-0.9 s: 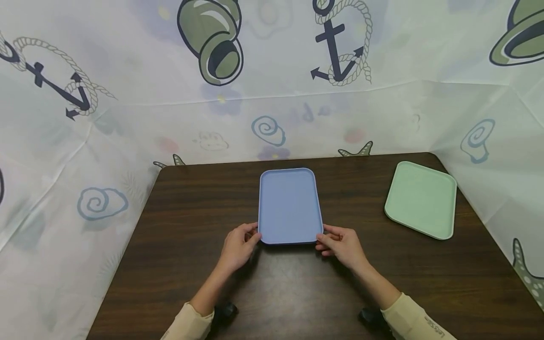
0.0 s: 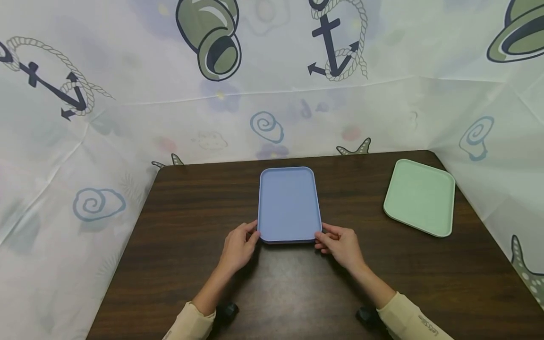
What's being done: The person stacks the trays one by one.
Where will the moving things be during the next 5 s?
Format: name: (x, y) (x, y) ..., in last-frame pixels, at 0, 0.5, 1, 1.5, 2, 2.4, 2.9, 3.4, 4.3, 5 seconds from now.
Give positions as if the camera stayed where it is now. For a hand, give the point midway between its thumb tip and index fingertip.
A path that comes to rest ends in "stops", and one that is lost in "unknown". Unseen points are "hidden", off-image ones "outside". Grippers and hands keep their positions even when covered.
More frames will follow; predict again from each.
left hand: (252, 226) (250, 228) (250, 228) (251, 228) (281, 222) (341, 226) (372, 217) (377, 212) (382, 216) (372, 209)
right hand: (311, 229) (309, 232) (309, 231) (314, 229) (347, 222) (394, 218) (434, 223) (440, 226) (432, 233) (430, 231)

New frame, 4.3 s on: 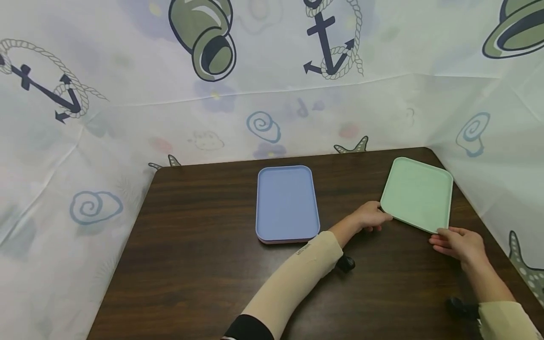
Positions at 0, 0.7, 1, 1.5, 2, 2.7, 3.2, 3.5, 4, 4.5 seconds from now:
light green tray: (417, 195) (413, 196) (409, 196) (401, 191) (380, 187) (344, 191) (320, 196) (307, 197) (287, 207) (286, 198)
left hand: (380, 213) (370, 206) (367, 208) (359, 209) (340, 213) (305, 223) (285, 232) (271, 235) (251, 244) (249, 230)
right hand: (430, 229) (428, 227) (425, 228) (422, 224) (406, 220) (372, 220) (350, 224) (334, 227) (313, 236) (308, 227)

